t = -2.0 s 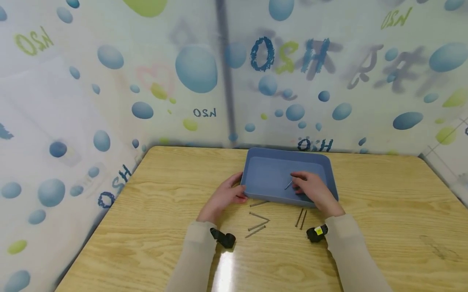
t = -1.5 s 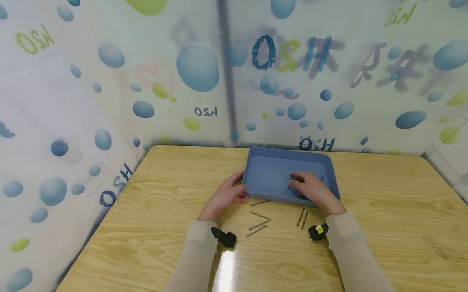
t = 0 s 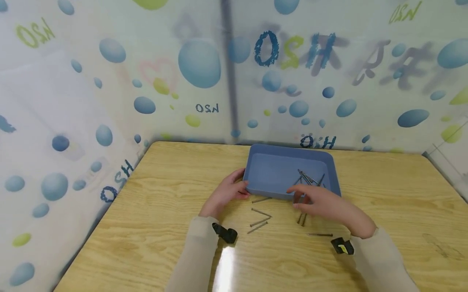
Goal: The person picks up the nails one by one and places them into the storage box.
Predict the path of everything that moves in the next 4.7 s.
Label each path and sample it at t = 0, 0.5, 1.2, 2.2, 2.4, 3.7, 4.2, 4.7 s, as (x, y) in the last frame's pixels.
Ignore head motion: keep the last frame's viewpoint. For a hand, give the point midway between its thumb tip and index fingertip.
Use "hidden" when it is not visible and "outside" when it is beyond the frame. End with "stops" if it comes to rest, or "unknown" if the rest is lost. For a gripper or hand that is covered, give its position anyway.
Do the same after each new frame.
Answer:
steel nail: (300, 218) (300, 218) hidden hidden hidden hidden hidden (293, 208)
right hand: (285, 200) (283, 220) (286, 226) (280, 221) (284, 219) (289, 221) (284, 217) (284, 202)

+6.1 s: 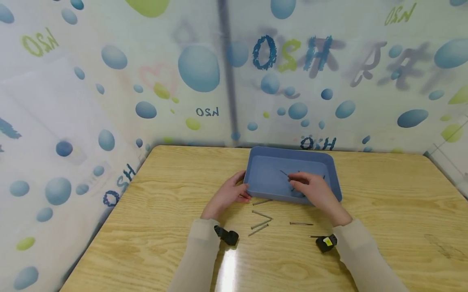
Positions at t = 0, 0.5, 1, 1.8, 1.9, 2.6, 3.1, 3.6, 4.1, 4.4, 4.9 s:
steel nail: (285, 174) (288, 177) (290, 177) (271, 160) stops
right hand: (285, 180) (285, 185) (284, 186) (283, 187) (284, 187) (281, 203) (283, 218) (287, 227) (288, 225) (289, 222) (288, 221)

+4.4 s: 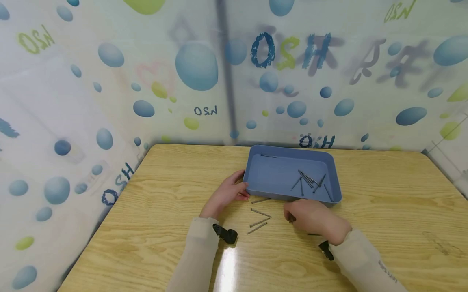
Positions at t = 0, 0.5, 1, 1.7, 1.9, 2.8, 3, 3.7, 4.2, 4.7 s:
steel nail: (293, 220) (293, 217) (293, 215) (290, 197) (281, 188) (290, 169) (290, 169) (292, 171) (291, 173) (288, 176)
right hand: (287, 221) (287, 219) (285, 216) (282, 196) (283, 191) (290, 175) (289, 175) (288, 180) (287, 182) (286, 184)

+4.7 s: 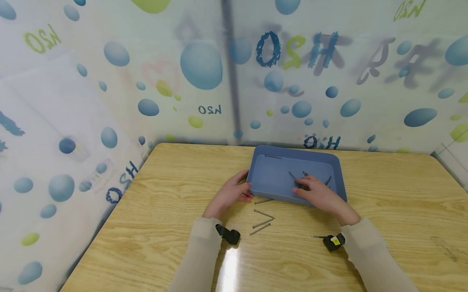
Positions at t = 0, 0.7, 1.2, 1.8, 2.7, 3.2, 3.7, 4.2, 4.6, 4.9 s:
steel nail: (292, 177) (269, 158) stops
right hand: (290, 185) (289, 186) (290, 184) (286, 195) (309, 230) (315, 235) (314, 233) (308, 230) (305, 226) (301, 223)

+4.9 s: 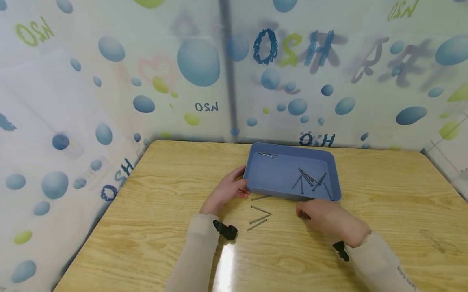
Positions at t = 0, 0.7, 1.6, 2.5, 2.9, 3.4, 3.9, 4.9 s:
steel nail: hidden (314, 227) (307, 216) (298, 212) (291, 185) (291, 171) (293, 166) (294, 173)
right hand: (297, 219) (295, 218) (295, 213) (292, 209) (291, 188) (293, 177) (292, 172) (290, 178)

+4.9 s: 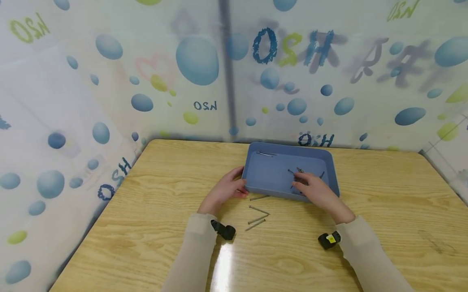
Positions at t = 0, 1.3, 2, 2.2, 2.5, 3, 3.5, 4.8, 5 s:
steel nail: (292, 173) (292, 172) (285, 182) (283, 191) hidden hidden hidden hidden hidden
right hand: (289, 178) (288, 181) (288, 182) (288, 183) (287, 183) (287, 182) (283, 183) (260, 214) (261, 215)

